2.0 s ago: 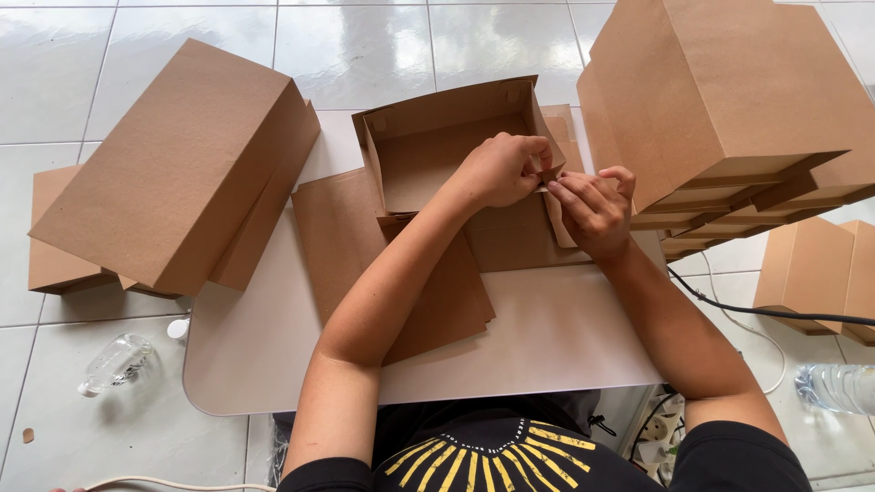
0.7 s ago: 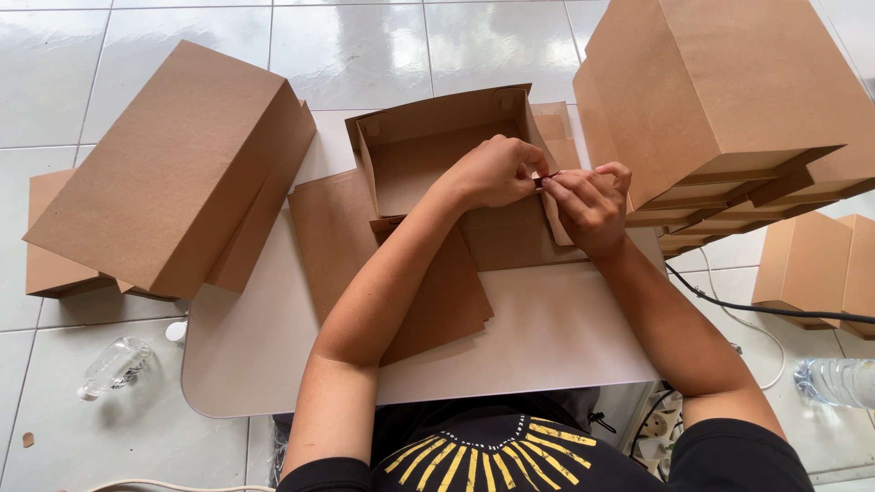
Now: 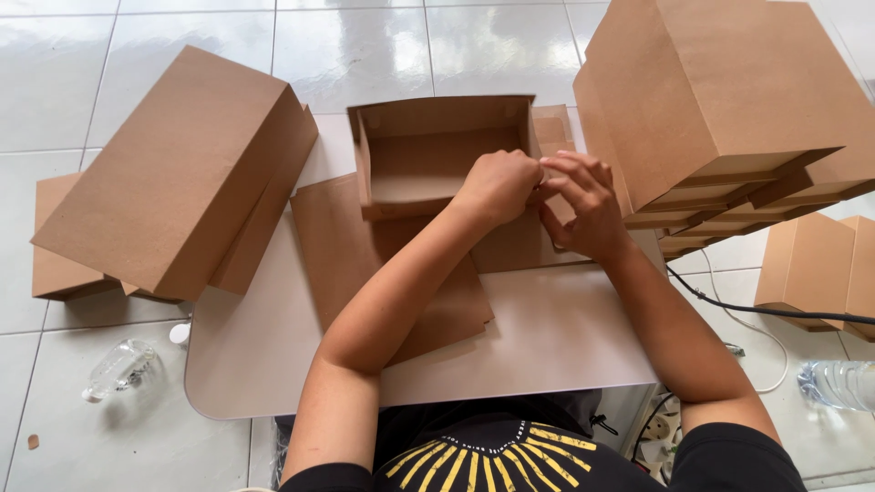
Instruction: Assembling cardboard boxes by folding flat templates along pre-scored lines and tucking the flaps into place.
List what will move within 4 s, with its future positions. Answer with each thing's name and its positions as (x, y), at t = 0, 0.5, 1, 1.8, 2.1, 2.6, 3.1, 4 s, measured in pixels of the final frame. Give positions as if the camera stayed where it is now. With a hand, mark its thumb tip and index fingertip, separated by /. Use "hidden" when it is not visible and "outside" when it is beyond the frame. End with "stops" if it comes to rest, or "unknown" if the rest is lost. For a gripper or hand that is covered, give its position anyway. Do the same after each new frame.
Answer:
open brown cardboard tray: (444, 159) (536, 136) (552, 101) stops
brown cardboard sleeve: (380, 276) (380, 276) (382, 277) (421, 154) (443, 142) (488, 168) (481, 193) (493, 149)
left hand: (516, 198)/(524, 194) (458, 137)/(489, 115) (434, 226)/(386, 179) (321, 13)/(317, 70) (297, 42)/(306, 96) (363, 101)/(387, 102) (381, 114)/(400, 124) (345, 91)/(382, 92)
right hand: (535, 201)/(538, 190) (506, 221)/(508, 198) (490, 255)/(496, 220) (555, 236)/(545, 185) (568, 187)/(551, 148) (555, 225)/(548, 198) (555, 211)/(558, 195) (583, 193)/(582, 172)

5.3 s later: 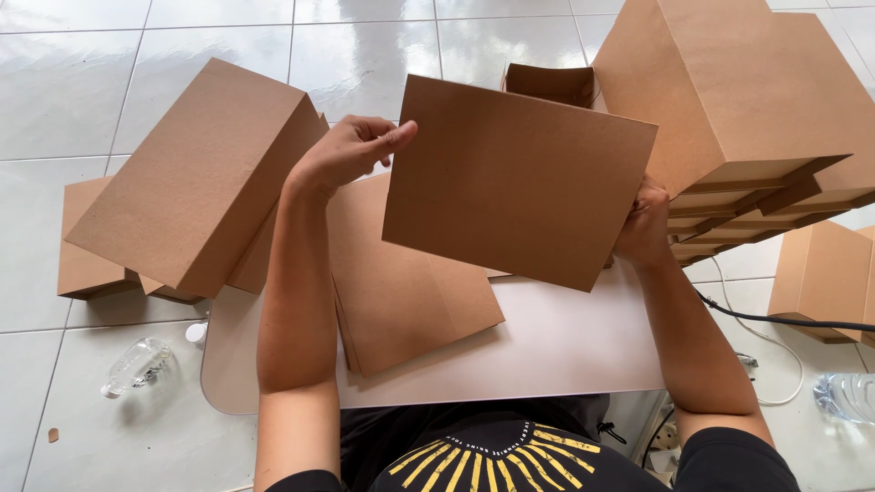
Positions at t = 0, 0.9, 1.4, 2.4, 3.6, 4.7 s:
brown cardboard sleeve: (517, 180) (526, 165) (529, 161) (503, 167) (519, 192) (435, 230)
left hand: (408, 127)/(397, 157) (456, 154)/(455, 163) (449, 144)/(453, 145) (342, 87)/(429, 157) (342, 83)/(441, 128) (404, 141)/(367, 144)
right hand: (602, 201)/(608, 215) (596, 192)/(600, 204) (600, 193)/(603, 204) (608, 179)/(595, 203) (647, 187)/(620, 168) (511, 262)/(497, 244)

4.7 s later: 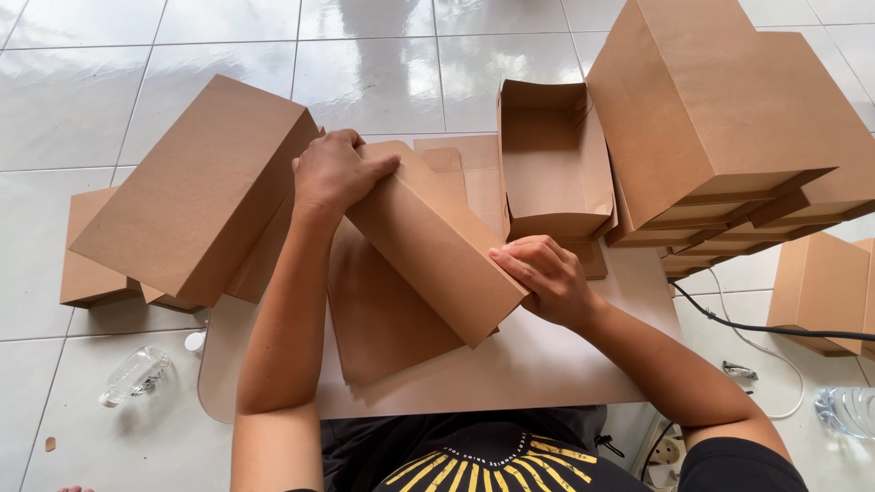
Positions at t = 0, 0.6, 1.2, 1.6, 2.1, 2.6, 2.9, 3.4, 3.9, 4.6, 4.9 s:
brown cardboard sleeve: (431, 243) (430, 255) (418, 253) (424, 256) (419, 254) (419, 255) (418, 255) (416, 255) (426, 258) (409, 260) (408, 260)
left hand: (401, 157)/(365, 159) (408, 168)/(393, 158) (484, 267)/(454, 208) (444, 213)/(432, 176) (469, 320)/(455, 244) (454, 273)/(422, 210) (463, 288)/(449, 212) (457, 288)/(456, 222) (402, 210)/(373, 177) (347, 212)/(326, 175) (343, 210)/(333, 164)
right hand: (505, 275)/(491, 257) (485, 289)/(452, 285) (496, 301)/(459, 273) (501, 304)/(456, 272) (502, 303)/(455, 271) (505, 301)/(457, 271) (506, 301)/(456, 271) (508, 299)/(457, 271) (508, 290)/(481, 237) (478, 312)/(458, 270) (476, 300)/(440, 276)

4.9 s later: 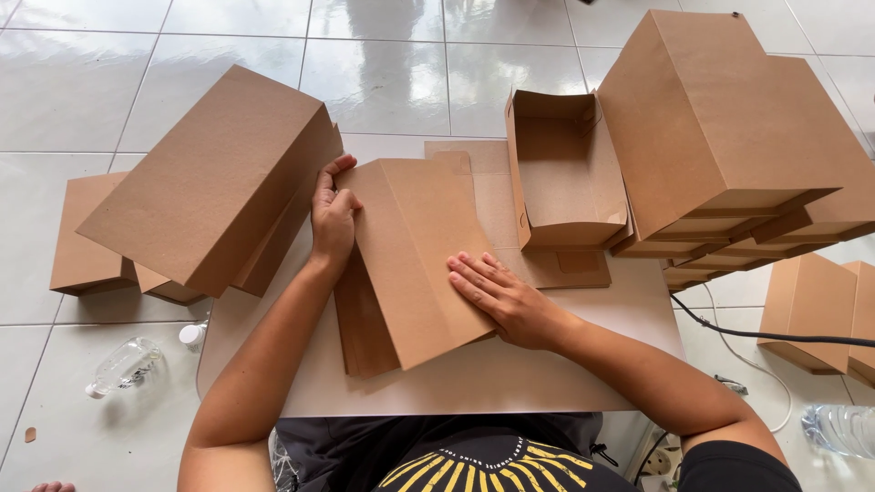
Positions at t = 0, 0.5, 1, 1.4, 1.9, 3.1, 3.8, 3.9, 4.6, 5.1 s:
brown cardboard sleeve: (417, 260) (426, 261) (424, 261) (427, 262) (454, 243) (475, 236) (484, 249) (480, 257) (482, 264) (450, 219)
left hand: (354, 207)/(346, 161) (448, 283)/(460, 231) (442, 257)/(415, 202) (423, 219)/(393, 182) (364, 191)/(367, 201) (353, 184)/(366, 218) (346, 210)/(371, 231) (341, 208)/(373, 231) (305, 187)/(397, 221) (408, 235)/(401, 174)
right hand: (483, 303)/(450, 277) (506, 315)/(450, 284) (503, 311)/(450, 286) (500, 312)/(453, 286) (522, 298)/(602, 242) (539, 258)/(582, 249) (579, 243)/(573, 255) (582, 241)/(574, 236) (592, 235)/(554, 223) (513, 270)/(512, 252)

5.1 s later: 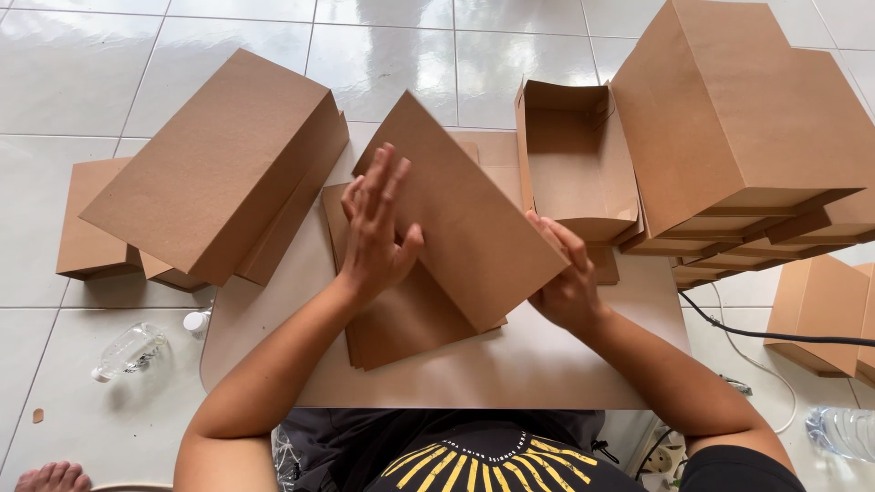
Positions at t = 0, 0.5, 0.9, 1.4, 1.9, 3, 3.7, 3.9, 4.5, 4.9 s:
open brown cardboard tray: (574, 161) (574, 161) (574, 161) (574, 161) (574, 161) (574, 161) (607, 202) (598, 209) (556, 251) (522, 247)
brown cardboard sleeve: (458, 212) (424, 240) (425, 244) (423, 244) (450, 231) (437, 105) (421, 72) (418, 81) (411, 97) (405, 87)
left hand: (415, 226)/(409, 164) (462, 280)/(469, 219) (453, 253)/(450, 204) (463, 315)/(484, 239) (407, 203)/(399, 154) (459, 141)/(400, 93) (409, 87)/(422, 79) (402, 97)/(435, 88) (374, 105)/(411, 80) (371, 109)/(410, 83)
right hand: (521, 266)/(520, 247) (491, 289)/(505, 298) (497, 291)/(502, 302) (497, 294)/(501, 303) (527, 264)/(521, 272) (561, 226)/(571, 194) (662, 274)/(673, 275) (655, 282)/(668, 279) (582, 343)/(590, 329) (634, 267)/(554, 244)

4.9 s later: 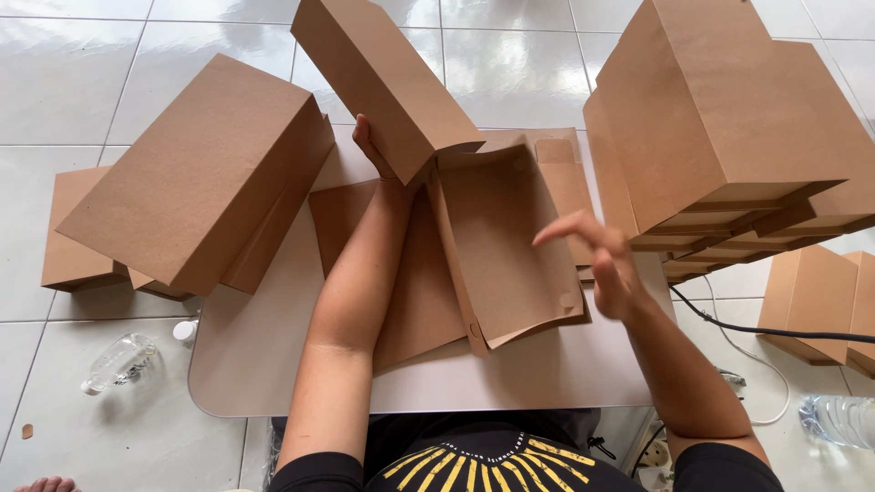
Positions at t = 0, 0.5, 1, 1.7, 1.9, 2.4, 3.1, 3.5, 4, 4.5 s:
open brown cardboard tray: (506, 243) (528, 262) (508, 249) (511, 248) (508, 258) (519, 257) (568, 225) (536, 240) (526, 253) (530, 250)
brown cardboard sleeve: (386, 85) (386, 88) (392, 85) (394, 87) (392, 86) (398, 92) (389, 100) (386, 98) (392, 99) (396, 99)
left hand: (352, 107)/(391, 81) (349, 109)/(390, 78) (352, 108)/(394, 86) (357, 110)/(398, 88) (359, 111)/(402, 89) (363, 115)/(405, 92) (356, 115)/(400, 91) (364, 116)/(403, 94) (378, 127)/(418, 99) (371, 112)/(417, 96)
right hand: (617, 260)/(539, 239) (559, 216)/(543, 169) (528, 197)/(510, 155) (532, 175)/(533, 127) (459, 251)/(453, 163) (480, 229)/(460, 176) (514, 203)/(507, 155) (494, 210)/(485, 160) (479, 221)/(465, 182) (523, 191)/(553, 146)

